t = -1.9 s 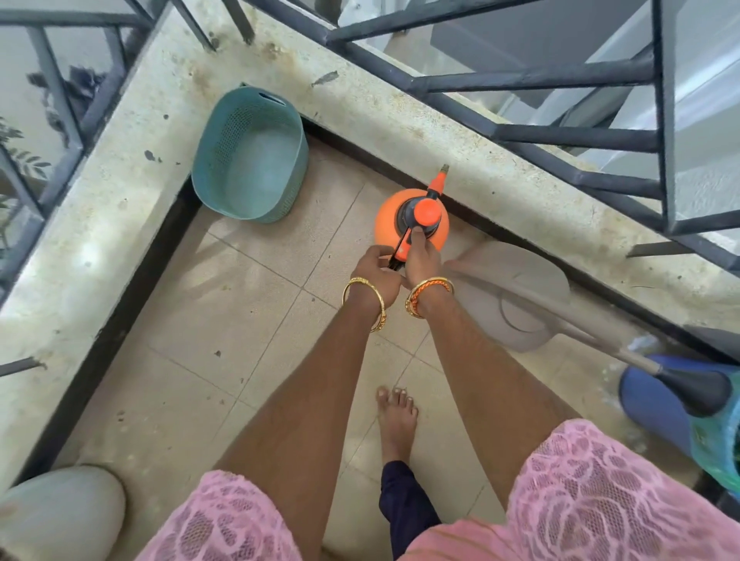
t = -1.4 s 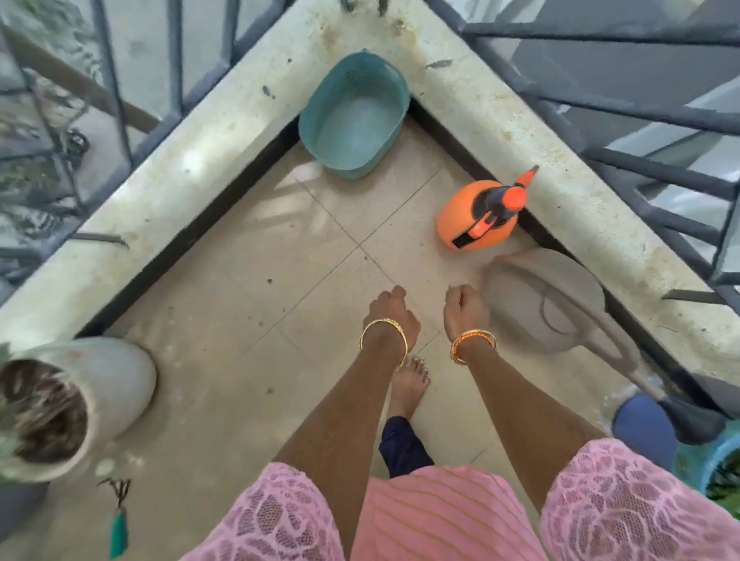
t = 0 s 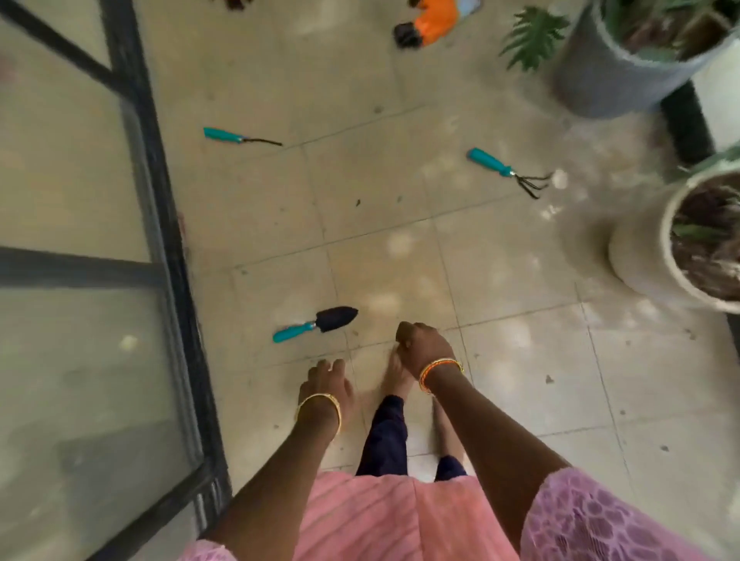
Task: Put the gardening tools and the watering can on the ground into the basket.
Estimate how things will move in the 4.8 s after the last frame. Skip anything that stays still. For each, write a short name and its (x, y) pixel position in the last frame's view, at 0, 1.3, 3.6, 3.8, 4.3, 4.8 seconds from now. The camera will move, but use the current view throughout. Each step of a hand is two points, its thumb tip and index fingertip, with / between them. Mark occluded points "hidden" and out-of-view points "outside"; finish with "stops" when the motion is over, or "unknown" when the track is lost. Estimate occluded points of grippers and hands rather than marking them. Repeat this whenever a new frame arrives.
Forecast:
teal-handled trowel: (317, 324) (314, 331) outside outside outside outside
left hand: (343, 377)/(338, 359) (278, 352)/(276, 334) outside outside outside outside
right hand: (401, 343)/(398, 338) (308, 340)/(300, 325) outside outside outside outside

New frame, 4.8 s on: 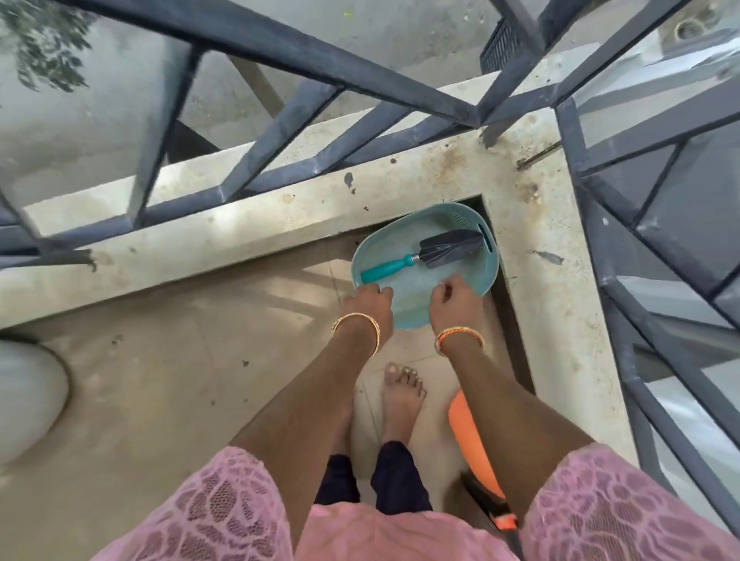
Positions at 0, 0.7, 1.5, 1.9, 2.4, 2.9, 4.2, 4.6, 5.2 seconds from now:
teal-handled three-prong hand rake: outside outside outside outside outside outside outside outside (339, 495)
left hand: (380, 309)/(380, 293) (193, 528)/(175, 501) outside outside outside outside outside outside (270, 518)/(275, 487)
right hand: (437, 286)/(433, 293) (202, 514)/(215, 465) outside outside outside outside outside outside (339, 483)/(349, 495)

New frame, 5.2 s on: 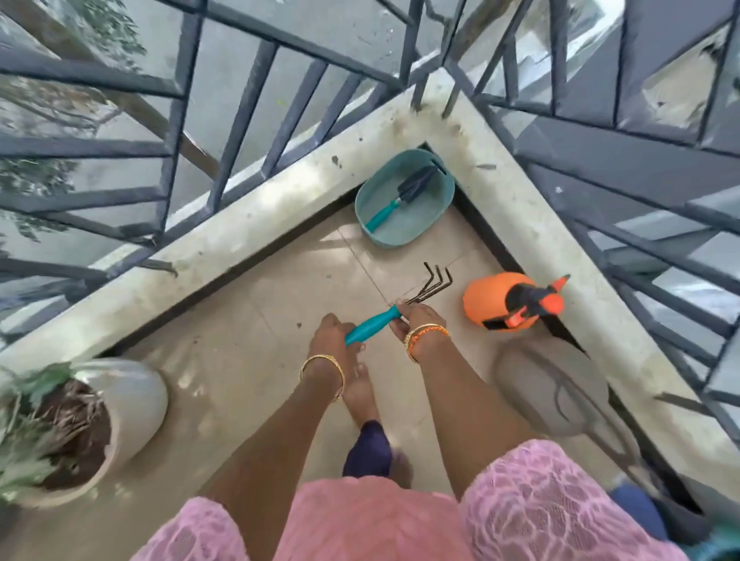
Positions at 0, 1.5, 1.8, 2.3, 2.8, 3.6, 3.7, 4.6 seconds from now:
teal-handled three-prong hand rake: (397, 311) (406, 215) (401, 219) stops
left hand: (358, 338)/(355, 327) (421, 263)/(424, 269) (379, 256)/(374, 239) (335, 321)/(324, 312) outside outside outside outside
right hand: (394, 301)/(402, 302) (410, 216)/(410, 210) (407, 219)/(405, 218) (345, 289)/(349, 274) (239, 527)/(235, 485) outside outside outside

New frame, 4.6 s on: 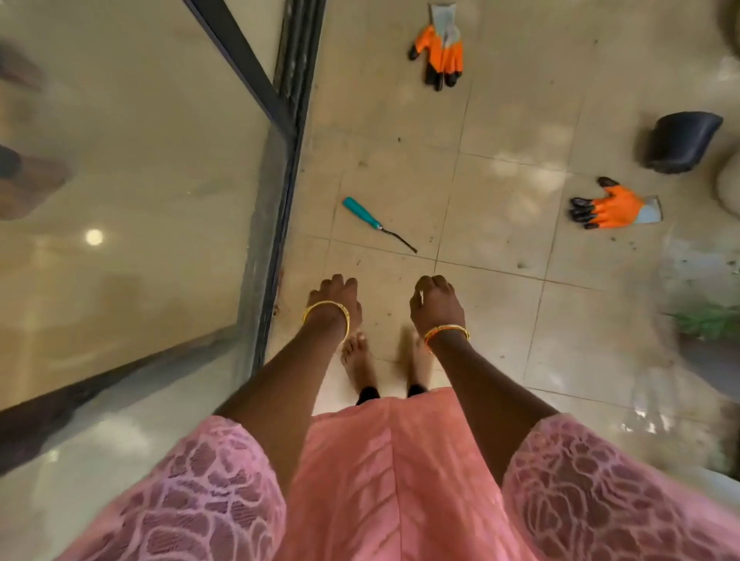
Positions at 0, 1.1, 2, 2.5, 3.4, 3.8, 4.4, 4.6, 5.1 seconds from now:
teal-handled weeder: (379, 227) (387, 233) (548, 384) outside outside outside outside outside outside
left hand: (353, 293)/(348, 279) (353, 232)/(356, 216) (475, 363)/(497, 334) outside outside outside outside outside outside
right hand: (419, 291)/(419, 284) (400, 234)/(397, 230) (583, 400)/(568, 400) outside outside outside outside outside outside

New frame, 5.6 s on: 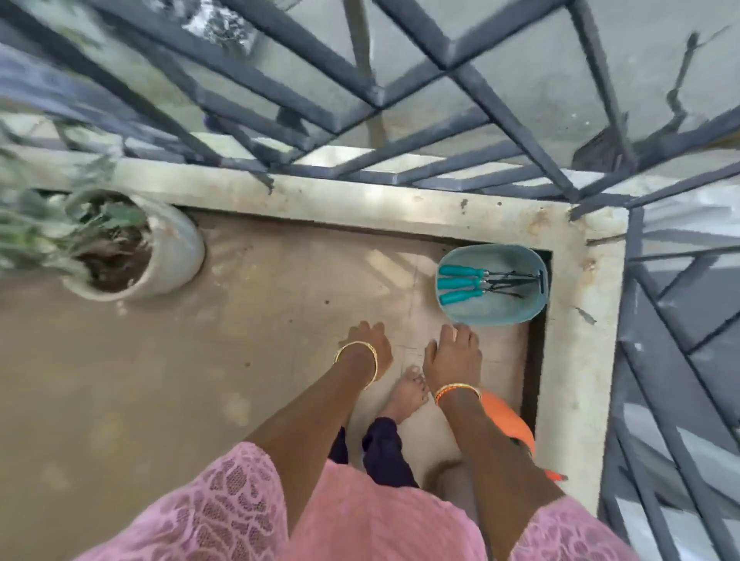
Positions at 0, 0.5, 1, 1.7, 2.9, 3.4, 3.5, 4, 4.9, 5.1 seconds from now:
orange and black gardening glove: outside outside outside outside outside outside outside outside outside (20, 552)
left hand: (381, 340)/(374, 334) (182, 417)/(185, 405) outside outside outside outside outside outside outside (45, 494)/(48, 490)
right hand: (428, 358)/(439, 345) (222, 396)/(232, 377) outside outside outside outside outside outside (31, 527)/(63, 510) (115, 520)/(142, 507)

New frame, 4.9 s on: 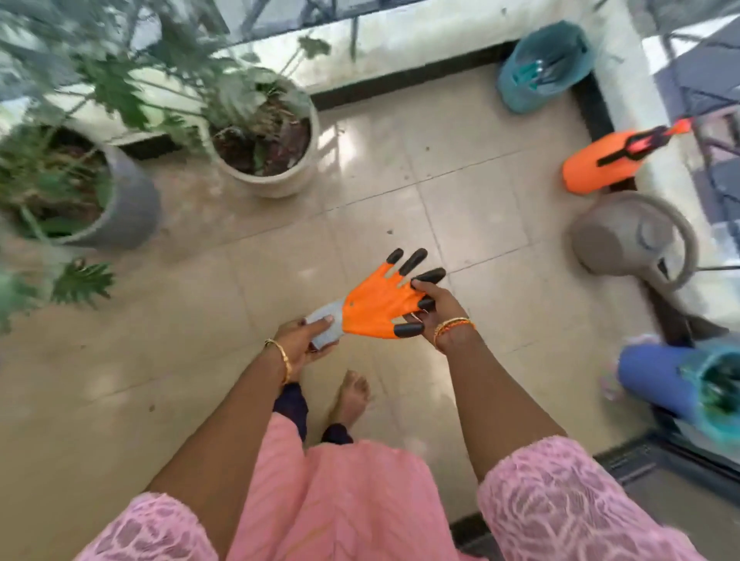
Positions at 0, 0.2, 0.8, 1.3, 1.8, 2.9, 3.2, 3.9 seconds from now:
orange and black gardening glove: (376, 305) (440, 267) (588, 59) (600, 21) (585, 32) outside hidden hidden
left hand: (331, 320)/(333, 319) (389, 278)/(387, 277) (519, 85)/(516, 78) (550, 55)/(546, 53) (540, 69)/(527, 68) (448, 256)/(400, 248) (432, 534)/(366, 537) outside
right hand: (409, 285)/(409, 284) (467, 248)/(465, 252) (610, 70)/(613, 67) (624, 29)/(623, 23) (599, 49)/(598, 41) (471, 193)/(450, 161) (424, 447)/(391, 403) outside

